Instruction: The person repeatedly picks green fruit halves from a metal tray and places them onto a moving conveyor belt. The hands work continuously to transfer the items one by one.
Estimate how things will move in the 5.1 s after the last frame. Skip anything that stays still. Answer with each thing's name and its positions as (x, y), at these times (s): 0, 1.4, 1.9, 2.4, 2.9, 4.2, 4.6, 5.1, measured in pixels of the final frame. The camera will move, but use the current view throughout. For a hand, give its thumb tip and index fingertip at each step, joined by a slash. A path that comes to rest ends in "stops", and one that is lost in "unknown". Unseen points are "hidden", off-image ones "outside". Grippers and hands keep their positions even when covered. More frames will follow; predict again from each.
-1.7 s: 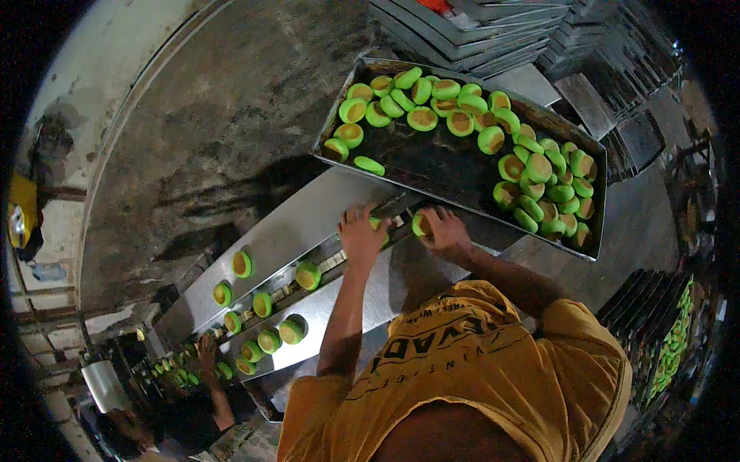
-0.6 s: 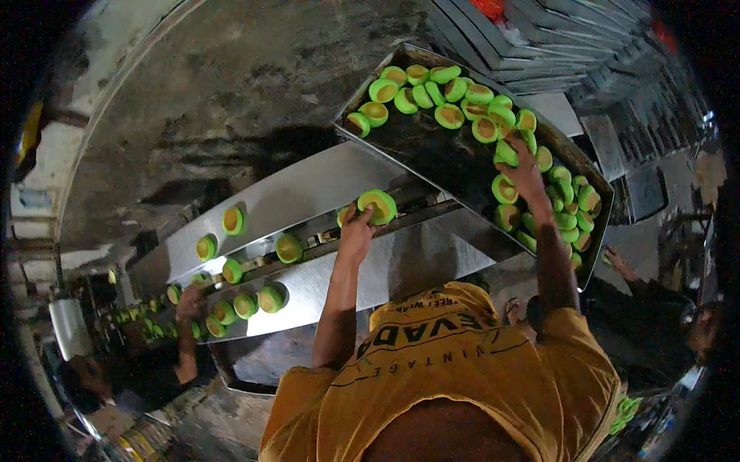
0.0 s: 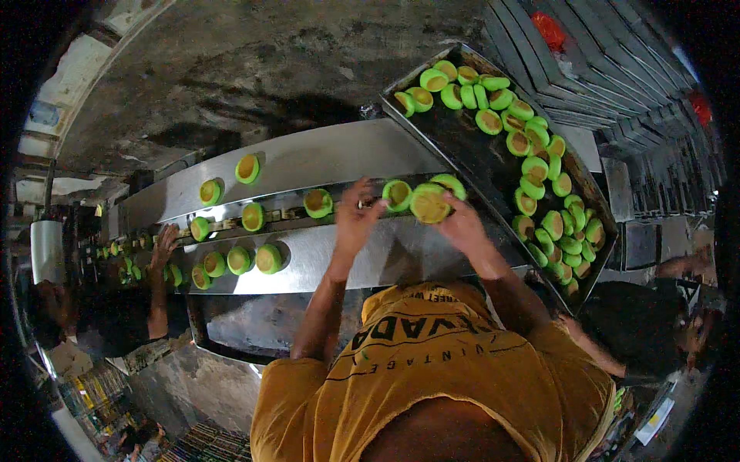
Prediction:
green round half with brown center: (430, 203) hidden (290, 200) (290, 200) (290, 200) hidden hidden hidden
green round half with brown center: (446, 187) (357, 194) (357, 194) (357, 194) (357, 194) hidden hidden hidden
green round half with brown center: (419, 99) (426, 100) (428, 139) (412, 199) (364, 203) (364, 203) hidden hidden
green round half with brown center: hidden (518, 77) (526, 108) (473, 200) (274, 216) (274, 216) (274, 216) hidden
green round half with brown center: hidden hidden hidden hidden hidden (446, 193) (397, 195) (397, 195)
green round half with brown center: hidden hidden hidden hidden hidden (444, 208) (385, 240) (400, 239)
green round half with brown center: hidden hidden hidden hidden hidden (481, 206) (464, 225) (306, 195)
left hand: (383, 202)/(368, 184) (418, 112)/(419, 94) (428, 159)/(416, 129) (412, 210)/(409, 186) (417, 188)/(424, 165) (402, 197)/(414, 200) (377, 248)/(362, 226) (379, 262)/(375, 228)
right hand: (435, 209)/(436, 193) (482, 93)/(483, 78) (482, 143)/(490, 129) (457, 206)/(445, 198) (473, 205)/(474, 189) (446, 203)/(446, 196) (441, 233)/(455, 209) (459, 170)/(466, 154)

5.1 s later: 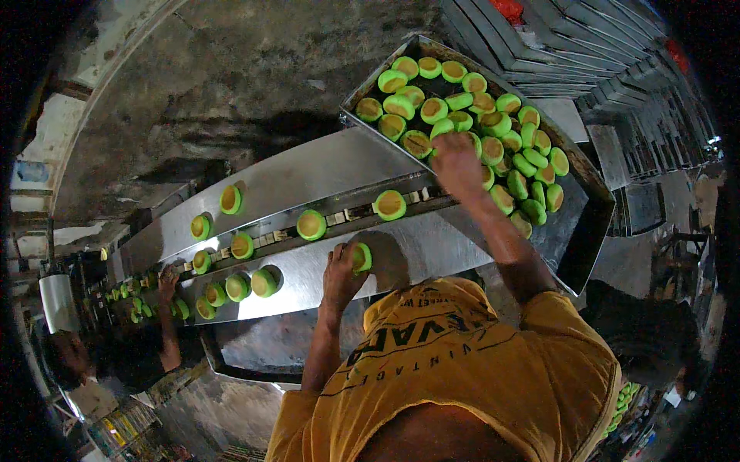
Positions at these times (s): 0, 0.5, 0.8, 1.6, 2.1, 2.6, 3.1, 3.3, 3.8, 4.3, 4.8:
green round half with brown center: (360, 256) (414, 190) (379, 199) (301, 216) (301, 216) (301, 216) (301, 216) (301, 216) hidden hidden hidden
green round half with brown center: hidden (442, 150) (442, 139) (398, 201) (262, 240) (262, 240) (262, 240) (262, 240) (262, 240) hidden hidden
green round half with brown center: hidden hidden hidden (439, 148) (410, 184) (377, 196) (322, 219) stops
green round half with brown center: hidden hidden hidden hidden (442, 136) (403, 207) (394, 239) (390, 207) (344, 214) stops
green round half with brown center: hidden hidden hidden hidden (458, 181) (458, 181) (459, 171) (447, 179) (406, 199) (380, 201) (275, 229)
green round half with brown center: hidden hidden hidden hidden hidden hidden hidden hidden (479, 175) (480, 176) (413, 185)
left hand: (368, 272)/(358, 240) (413, 209)/(399, 184) (393, 210)/(376, 192) (384, 201)/(373, 186) (398, 192)/(392, 181) (391, 196)/(388, 190) (398, 251)/(393, 223) (396, 219)/(380, 194) (404, 193)/(395, 186) (375, 206)/(367, 191) (405, 193)/(395, 185)
right hand: (432, 167)/(436, 148) (443, 168)/(442, 139) (438, 165)/(444, 135) (439, 164)/(447, 141) (447, 134)/(436, 114) (407, 209)/(410, 187) (460, 173)/(463, 162) (464, 174)/(454, 165) (444, 181)/(448, 167) (480, 156)/(485, 137) (471, 182)/(473, 159)

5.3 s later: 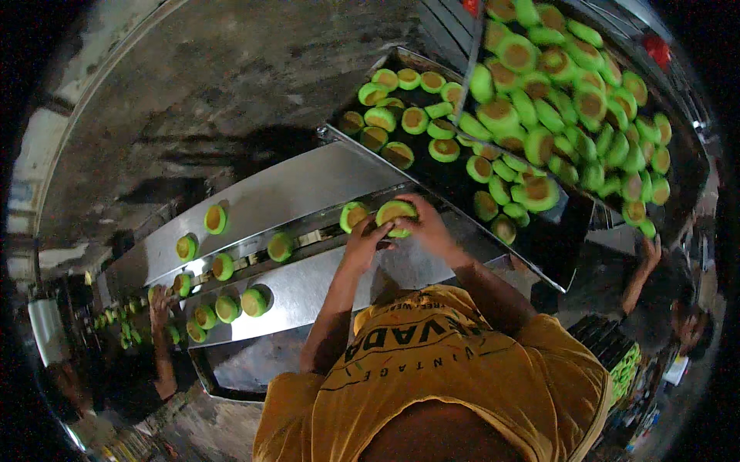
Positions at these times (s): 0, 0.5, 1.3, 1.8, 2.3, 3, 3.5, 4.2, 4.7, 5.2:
green round half with brown center: (397, 217) (377, 228) (258, 250) (258, 250) hidden hidden hidden hidden hidden hidden
green round half with brown center: hidden (492, 198) (267, 244) (267, 244) (267, 244) hidden hidden hidden hidden hidden
green round half with brown center: hidden hidden (367, 149) (352, 225) (311, 238) (311, 238) (311, 238) hidden hidden hidden
green round half with brown center: hidden hidden (485, 183) (404, 205) (285, 236) (285, 236) (285, 236) (285, 236) hidden hidden
green round half with brown center: hidden hidden hidden hidden (388, 148) (387, 208) (341, 224) (293, 242) stops
green round half with brown center: hidden hidden hidden hidden (464, 155) (434, 225) (407, 207) (249, 264) stops
green round half with brown center: hidden hidden hidden hidden hidden hidden hidden (411, 162) (374, 212) (350, 220)
green round half with brown center: hidden hidden hidden hidden hidden hidden hidden (484, 167) (488, 162) (403, 218)
left hand: (383, 220)/(381, 214) (380, 242)/(363, 219) (369, 160)/(358, 146) (334, 226)/(327, 215) (407, 153)/(384, 141) (389, 215)/(370, 197) (354, 226)/(332, 209) (416, 171)/(398, 150) (377, 229)/(368, 205) (350, 232)/(334, 212)
right hand: (399, 224)/(398, 202) (466, 208)/(468, 190) (468, 203)/(475, 189) (404, 206)/(411, 190) (433, 173)/(449, 159) (420, 250)/(425, 218) (399, 229)/(403, 196) (478, 179)/(491, 165) (480, 168)/(494, 157) (415, 251)/(417, 232)

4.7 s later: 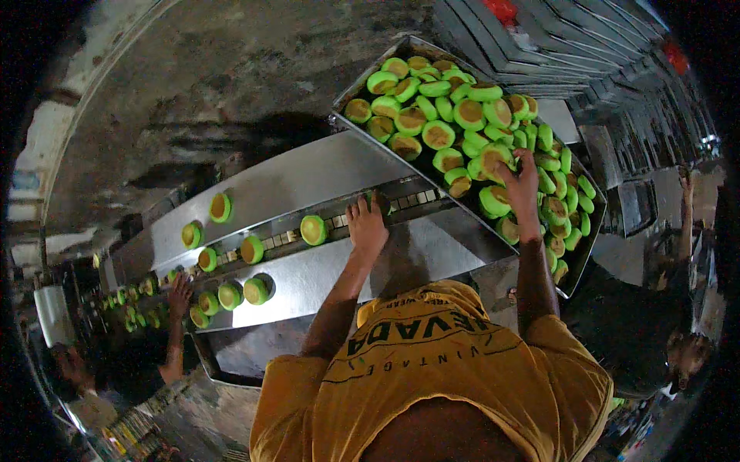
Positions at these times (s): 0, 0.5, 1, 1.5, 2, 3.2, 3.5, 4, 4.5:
green round half with brown center: (379, 204) (354, 212) (308, 230) (308, 230) (308, 230) hidden hidden hidden hidden
green round half with brown center: (497, 162) (407, 214) (382, 212) (332, 219) (304, 234) hidden hidden hidden hidden
green round half with brown center: hidden (414, 240) (431, 239) (405, 201) (353, 209) (353, 209) hidden hidden hidden
green round half with brown center: hidden hidden hidden hidden (441, 214) (357, 216) (324, 227) stops
green round half with brown center: hidden hidden hidden hidden hidden (412, 198) (389, 209) stops
green round half with brown center: hidden hidden hidden hidden hidden hidden hidden (434, 146) (359, 202)
green round half with brown center: hidden hidden hidden hidden hidden hidden (448, 164) (442, 212) (429, 240)
left hand: (382, 222)/(373, 198) (354, 224)/(339, 203) (394, 223)/(380, 200) (330, 213)/(328, 205) (395, 182)/(389, 165) (357, 214)/(352, 200) (386, 176)/(390, 163) (429, 157)/(421, 135) (361, 200)/(357, 185)
right hand: (489, 166)/(505, 155) (418, 247)/(422, 228) (433, 258)/(437, 239) (426, 198)/(425, 182) (438, 226)/(440, 203) (412, 213)/(413, 192) (449, 175)/(445, 167) (434, 219)/(438, 197) (428, 253)/(431, 222)

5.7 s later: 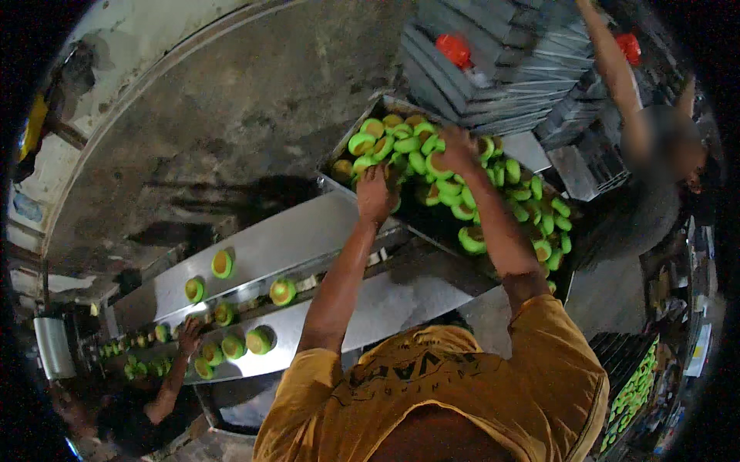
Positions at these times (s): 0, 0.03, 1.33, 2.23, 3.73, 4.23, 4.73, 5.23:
green round half with brown center: (387, 191) (392, 178) (319, 276) (319, 276) hidden hidden hidden hidden
green round half with brown center: (445, 146) (445, 144) (374, 254) (374, 254) hidden hidden hidden hidden
green round half with brown center: hidden hidden (381, 198) (347, 246) (214, 314) hidden hidden hidden
green round half with brown center: hidden hidden (414, 192) (391, 275) (236, 299) (236, 299) hidden hidden
green round half with brown center: hidden hidden hidden hidden (364, 245) (346, 261) (304, 282) (304, 282)
green round half with brown center: hidden hidden hidden hidden (416, 280) (396, 240) (371, 261) (371, 261)
green round half with brown center: hidden hidden hidden hidden hidden (385, 194) (383, 183) (349, 229)
green round half with brown center: hidden hidden hidden hidden hidden hidden (474, 192) (401, 280)
left hand: (385, 192)/(377, 167) (391, 187)/(384, 161) (381, 211)/(377, 199) (351, 250)/(343, 234) (371, 257)/(351, 233) (355, 266)/(345, 253) (391, 191)/(389, 174) (345, 221)/(338, 215)
right hand: (435, 150)/(436, 128) (437, 154)/(436, 132) (409, 206)/(412, 189) (405, 284)/(403, 259) (414, 293)/(410, 273) (395, 252)/(399, 234) (459, 201)/(471, 179) (403, 295)/(399, 274)

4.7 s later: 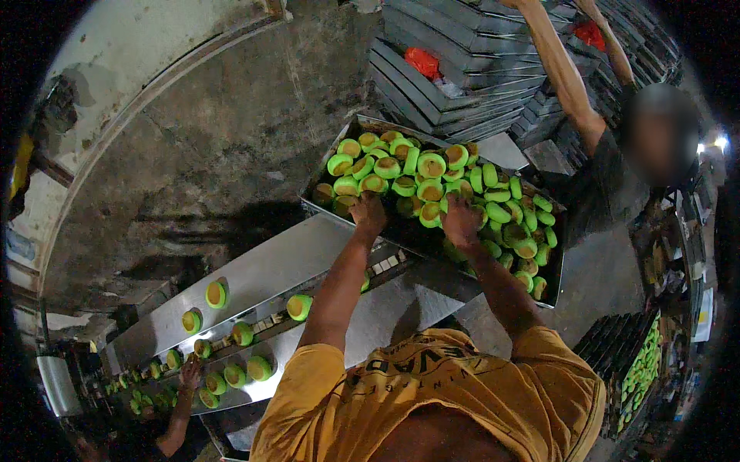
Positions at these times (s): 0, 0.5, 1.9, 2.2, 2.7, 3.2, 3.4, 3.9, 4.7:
green round half with brown center: (368, 206) (338, 254) (224, 344) (224, 344) hidden hidden hidden hidden hidden
green round half with brown center: (453, 208) (392, 298) (284, 317) (284, 317) (284, 317) hidden hidden hidden hidden
green round half with brown center: hidden hidden (349, 188) (347, 184) (298, 304) (322, 299) stops
green round half with brown center: hidden hidden (464, 250) (446, 257) (364, 314) (372, 278) stops
green round half with brown center: hidden hidden hidden hidden hidden (432, 216) (432, 216) (423, 210) (341, 281)
green round half with brown center: hidden hidden hidden hidden hidden hidden hidden (460, 191) (379, 255)
left hand: (377, 212)/(374, 196) (334, 245)/(326, 240) (362, 207)/(355, 194) (355, 194)/(339, 179) (350, 273)/(339, 261) (266, 322)/(246, 315) (262, 306)/(243, 297) (423, 228)/(429, 204) (351, 280)/(337, 266)
right hand: (443, 216)/(453, 194) (397, 312)/(391, 293) (458, 258)/(451, 236) (443, 255)/(444, 232) (404, 296)/(397, 281) (395, 250)/(388, 244) (450, 196)/(451, 185) (455, 186)/(464, 176) (379, 262)/(373, 244)

